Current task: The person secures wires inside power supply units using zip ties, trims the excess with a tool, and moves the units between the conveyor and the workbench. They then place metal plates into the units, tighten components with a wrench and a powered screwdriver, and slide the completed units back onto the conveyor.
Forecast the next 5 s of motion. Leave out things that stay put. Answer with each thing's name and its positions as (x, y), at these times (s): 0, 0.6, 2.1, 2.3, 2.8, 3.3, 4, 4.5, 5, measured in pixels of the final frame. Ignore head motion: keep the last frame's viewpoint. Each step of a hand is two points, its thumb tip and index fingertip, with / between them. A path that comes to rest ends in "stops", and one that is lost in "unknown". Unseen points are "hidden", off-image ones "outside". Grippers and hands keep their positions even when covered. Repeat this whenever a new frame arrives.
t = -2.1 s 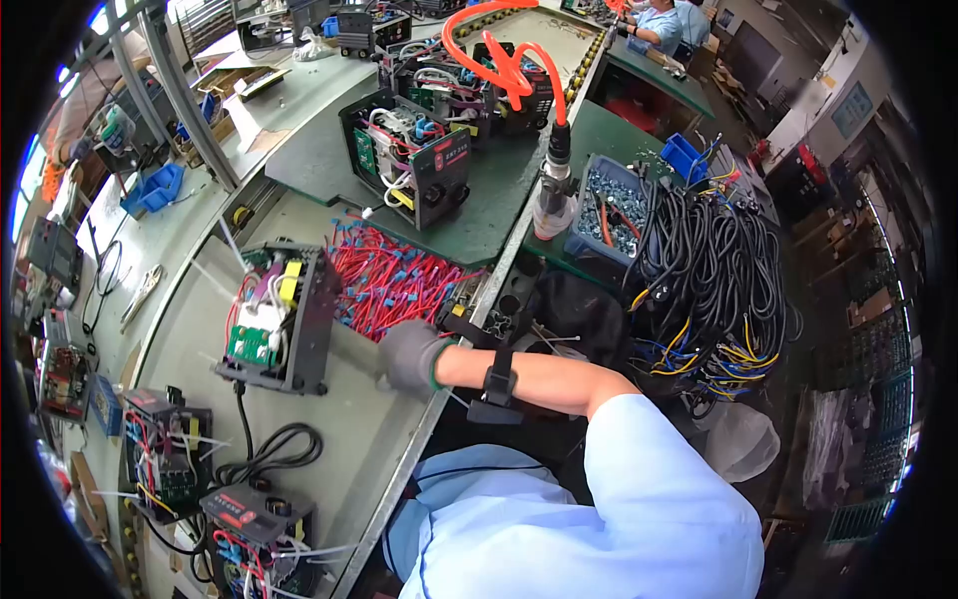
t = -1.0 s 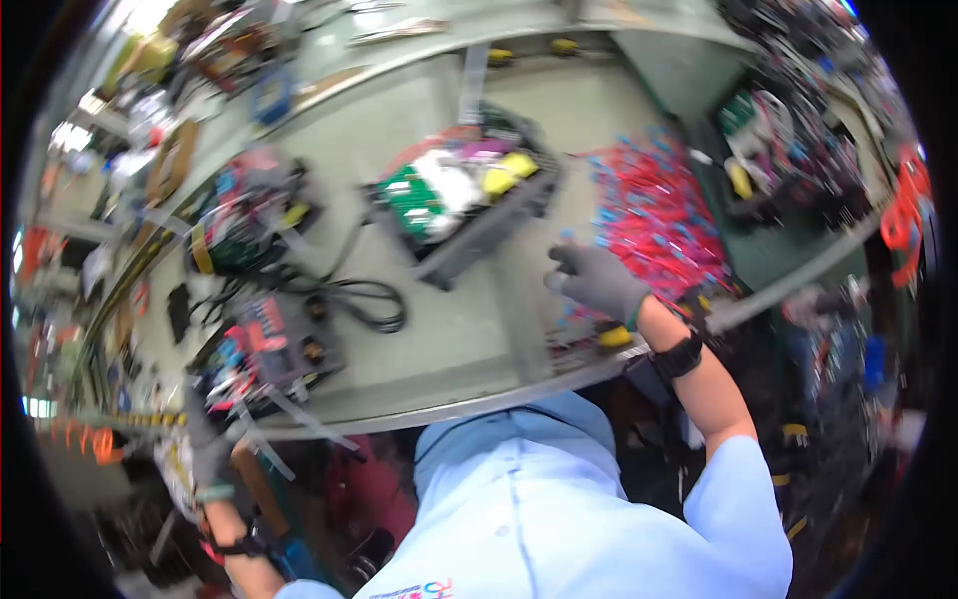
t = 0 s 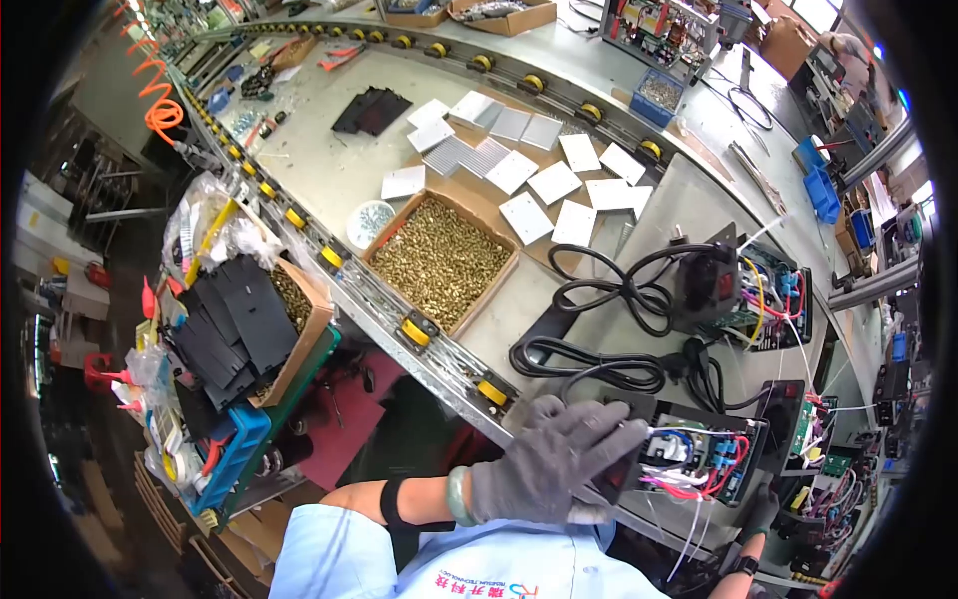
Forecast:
grey conveyor pallet: (704, 374) (706, 386) (578, 363) (615, 365) (531, 263) (544, 294) (512, 275) (634, 350) (740, 440)
open power supply unit with cord: (689, 454) (688, 469) (432, 231) (407, 227) (370, 187) (359, 184) (342, 181) (430, 254) (640, 407)
open power supply unit with cord: (741, 297) (752, 307) (561, 157) (564, 161) (482, 102) (508, 100) (471, 80) (589, 156) (761, 318)
open power supply unit with cord: (801, 442) (806, 439) (689, 306) (646, 283) (555, 217) (571, 223) (565, 220) (697, 317) (796, 434)
black open-end wrench with green head: hidden hidden hidden (689, 394) (689, 394) (687, 392) (578, 321) (688, 413) (841, 535)
left hand: (607, 503)/(636, 414) (541, 334)/(539, 297) (599, 502)/(619, 485) (597, 437)/(622, 400) (524, 323)/(536, 280) (565, 356)/(565, 314) (374, 298)/(373, 280) (306, 271)/(311, 244) (588, 411)/(604, 378)
right hand: (765, 483)/(760, 487) (770, 487)/(764, 485) (652, 403)/(646, 400) (596, 372)/(604, 368) (651, 397)/(651, 385) (672, 397)/(669, 391) (550, 319)/(560, 335) (660, 409)/(666, 416) unknown

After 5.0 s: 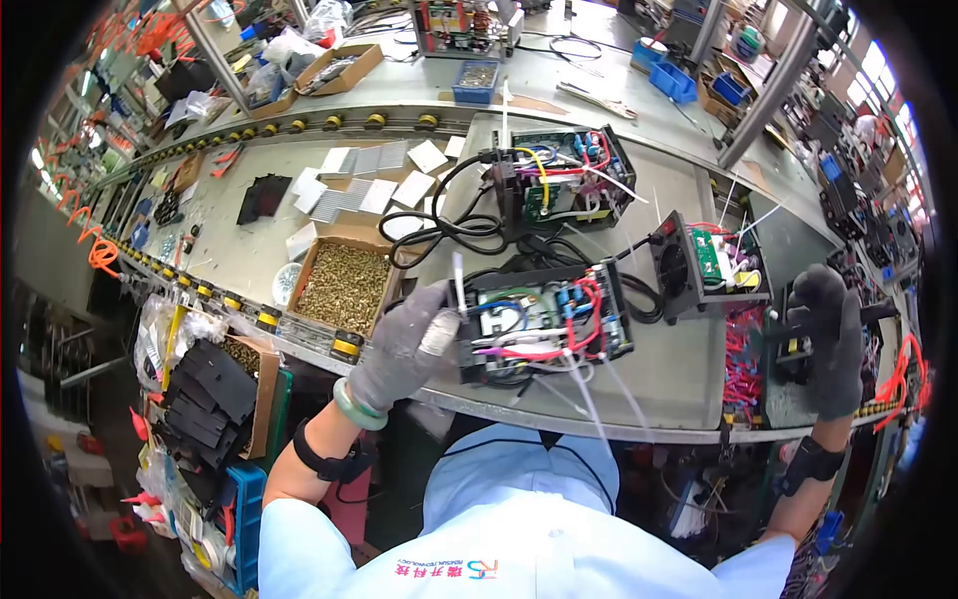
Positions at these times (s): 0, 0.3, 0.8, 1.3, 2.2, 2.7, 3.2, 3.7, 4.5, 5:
open power supply unit with cord: (539, 319) (571, 338) (566, 321) (519, 359) (576, 328) (553, 332) (588, 317) (575, 329) (576, 319) (591, 308)
black open-end wrench with green head: (831, 317) (654, 338) (495, 396) (506, 283) (478, 392) (477, 367) (475, 336) (474, 295) (504, 179) (733, 133)
left hand: (450, 319)/(453, 290) (467, 338)/(476, 319) (464, 334)/(457, 325) (457, 342)/(448, 331) (484, 367)/(476, 328) (470, 296)/(487, 274) (480, 319)/(489, 307) (486, 333)/(495, 306) (492, 266)/(485, 232) (487, 298)/(491, 289)
right hand: (854, 283)/(815, 271) (689, 343)/(653, 319) (500, 400)/(488, 390) (461, 295)/(472, 315) (485, 418)/(466, 383) (472, 270)/(476, 268) (441, 392)/(424, 377) (476, 301)/(463, 292) (475, 178)/(481, 201) (532, 76)/(494, 48)

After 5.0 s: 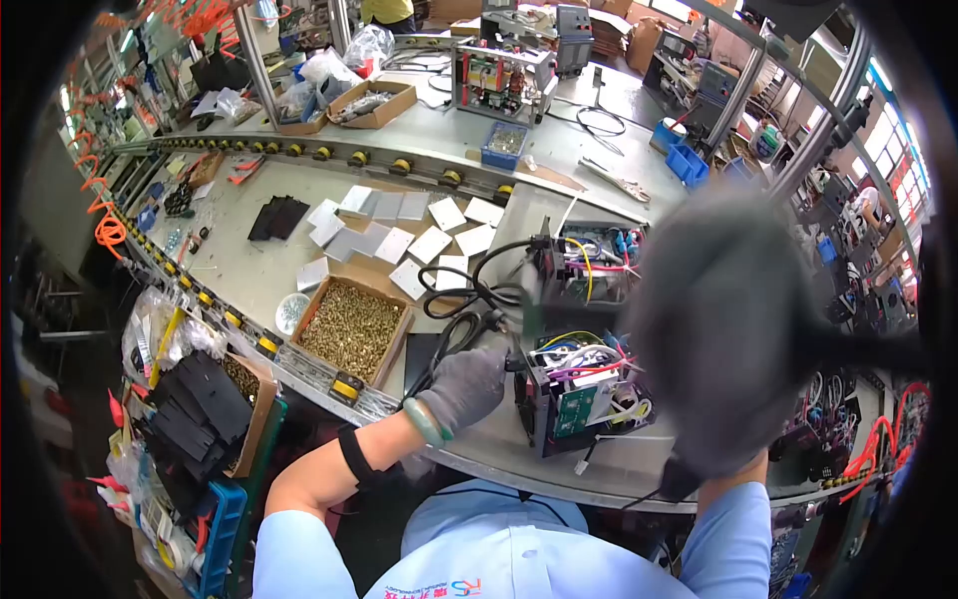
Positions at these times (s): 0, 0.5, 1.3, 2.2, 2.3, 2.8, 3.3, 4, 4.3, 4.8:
open power supply unit with cord: (587, 386) (595, 423) stops
open power supply unit with cord: (591, 265) (591, 265) (602, 265) (595, 258) (592, 264) (612, 253) (593, 257) (592, 273) (611, 254) (611, 254)
black open-end wrench with green head: (748, 341) (615, 258) (546, 328) (542, 180) (537, 152) (529, 277) (549, 200) (601, 140) (747, 151) (752, 348)
left hand: (494, 369)/(499, 361) (498, 367)/(513, 348) (541, 270)/(534, 269) (535, 220)/(539, 201) (541, 229)/(539, 211) (542, 260)/(537, 248) (548, 216)/(557, 207) (545, 225)/(536, 210) (549, 211)/(563, 192) (661, 341)/(651, 333)
right hand: (624, 265)/(597, 223) (584, 243)/(567, 235) (544, 342)/(536, 330) (527, 175)/(530, 175) (527, 168)/(528, 161) (530, 284)/(508, 281) (537, 204)/(537, 214) (562, 145)/(561, 130) (711, 137)/(702, 134) (739, 333)/(738, 321)

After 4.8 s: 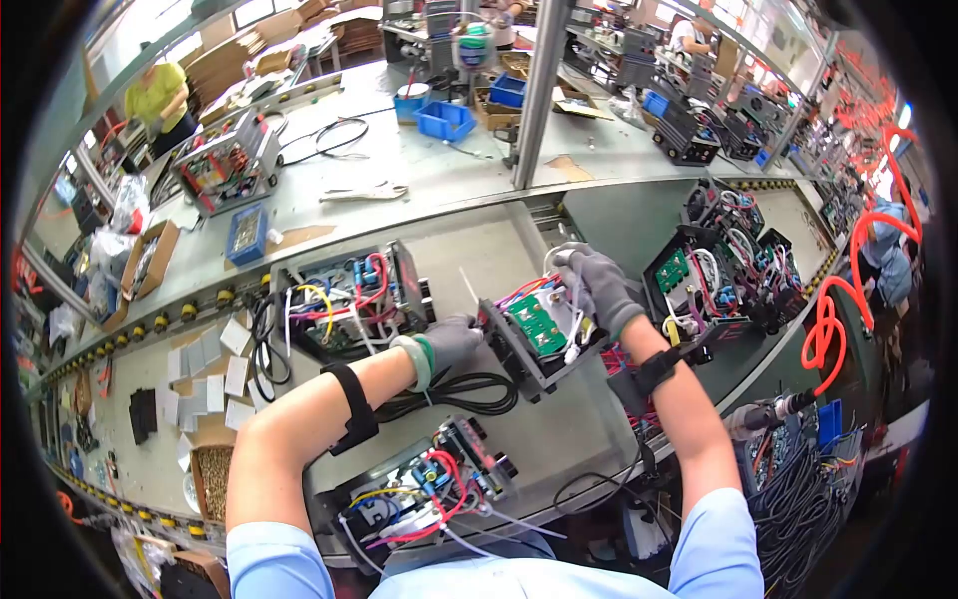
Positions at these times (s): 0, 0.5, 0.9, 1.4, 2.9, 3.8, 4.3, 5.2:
open power supply unit with cord: (542, 326) (555, 361) (570, 366) (565, 330) (557, 323) (504, 360) (516, 356) (540, 331)
black open-end wrench with green head: (591, 285) (604, 396) (611, 391) (668, 375) (518, 409) (490, 300) (471, 297) (559, 359)
left hand: (477, 341)/(467, 334) (475, 351)/(471, 330) (492, 393)/(482, 379) (482, 353)/(479, 349) (515, 371)/(490, 367) (481, 347)/(480, 335) (480, 354)/(476, 335) (487, 368)/(482, 367)
right hand: (563, 279)/(556, 266) (595, 354)/(601, 339) (584, 385)/(591, 378) (659, 362)/(641, 345) (537, 458)/(519, 449) (473, 300)/(479, 308) (467, 252)/(457, 242) (542, 342)/(514, 320)

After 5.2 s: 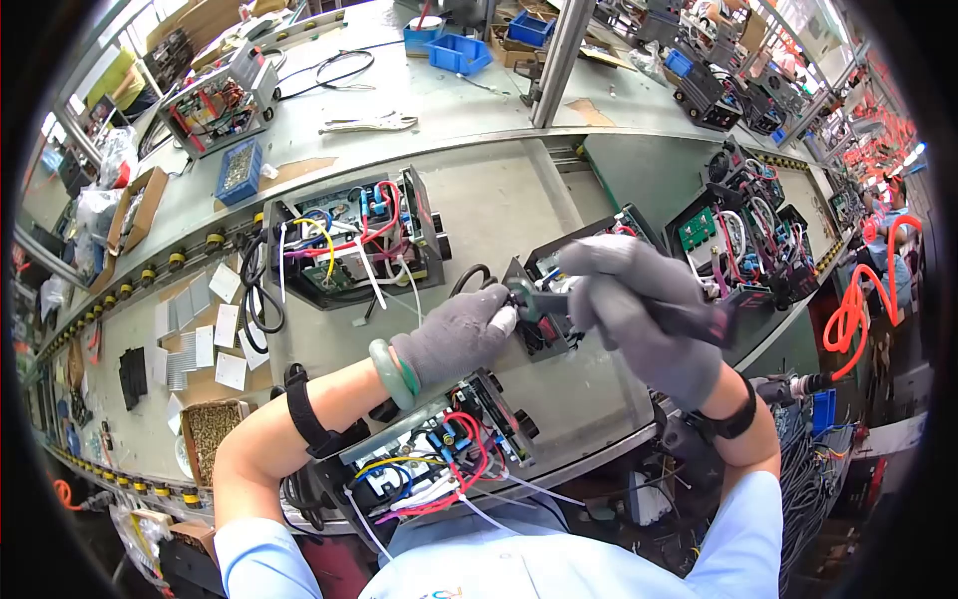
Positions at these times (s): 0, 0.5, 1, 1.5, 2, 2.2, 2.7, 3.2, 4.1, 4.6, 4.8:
grey conveyor pallet: (472, 277) (472, 277) (472, 277) (472, 277) (472, 277) (472, 277) (472, 277) (472, 277) (401, 337) (406, 337) (410, 329)
open power supply unit with cord: (431, 457) (431, 457) (431, 457) (431, 457) (431, 457) (431, 457) (431, 457) (431, 457) (457, 418) (479, 434) (474, 443)
open power supply unit with cord: (356, 240) (356, 240) (356, 240) (356, 240) (356, 240) (356, 240) (356, 240) (356, 240) (381, 231) (394, 231) (389, 234)
open power supply unit with cord: (576, 277) (570, 262) (620, 264) (601, 258) (550, 274) (544, 269) (555, 274) (608, 312) (583, 278) (588, 277) (591, 276)
black open-end wrench with green head: (621, 311) (603, 323) (544, 373) (517, 357) (507, 234) (507, 234) (532, 215) (906, 308) (641, 343) (636, 336) (641, 346)
left hand: (513, 316)/(505, 314) (515, 312)/(504, 310) (532, 322)/(518, 314) (532, 334)/(515, 308) (504, 267)/(506, 258) (506, 262)/(503, 259) (489, 272)/(486, 264) (492, 304)/(478, 281) (288, 441)/(269, 416) (275, 366)/(285, 349) (239, 262)/(234, 266)
right hand: (600, 289)/(571, 261) (587, 297)/(560, 278) (547, 414)/(534, 398) (534, 401)/(525, 393) (486, 241)/(493, 249) (486, 254)/(495, 259) (489, 222)/(502, 224) (913, 276)/(865, 123) (620, 340)/(628, 335) stops

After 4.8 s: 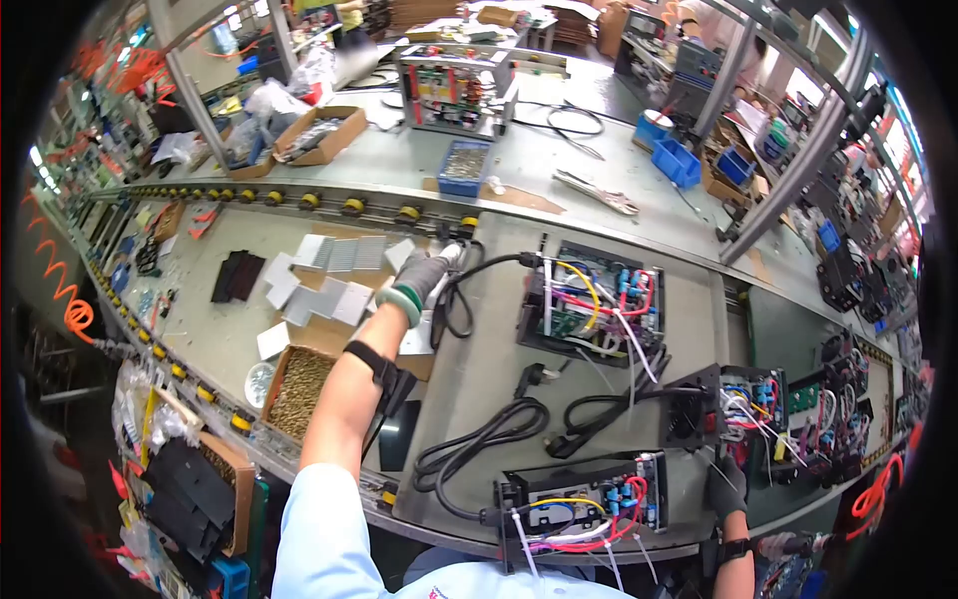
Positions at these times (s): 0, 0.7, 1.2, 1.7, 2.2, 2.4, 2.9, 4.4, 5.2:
grey conveyor pallet: (569, 389) (613, 419) (601, 414) (441, 444) (404, 428) stops
open power supply unit with cord: (581, 506) (562, 504) (562, 499) (324, 500) (377, 579) (377, 579) hidden hidden hidden
open power supply unit with cord: (594, 304) (590, 301) (586, 306) (369, 317) (466, 487) (466, 487) hidden hidden hidden
open power supply unit with cord: (729, 407) (728, 410) (722, 412) (547, 436) (464, 489) (464, 489) hidden hidden hidden
black open-end wrench with green head: (726, 476) (721, 468) (717, 462) (565, 467) (548, 450) (747, 453) (795, 566) hidden hidden
dark green conveyor pallet: (793, 352) (793, 352) (793, 352) (793, 352) (793, 352) (793, 352) (789, 427) (531, 452) (537, 429)
open power supply unit without cord: (811, 419) (811, 419) (811, 419) (811, 419) (811, 419) (811, 419) (800, 429) (445, 375) (453, 400)
left hand: (445, 253)/(434, 252) (547, 380)/(566, 353) (478, 423)/(490, 406) (182, 550)/(181, 532) (535, 518)/(544, 506) (676, 493)/(674, 490) (756, 448)/(745, 452) (379, 409)/(389, 397) (508, 306)/(482, 309)
right hand: (716, 466)/(721, 466) (716, 465)/(723, 464) (707, 468)/(718, 461) (541, 476)/(555, 456) (561, 452)/(559, 441) (744, 468)/(744, 461) (785, 561)/(779, 551) (721, 496)/(723, 482) (459, 514)/(475, 470)

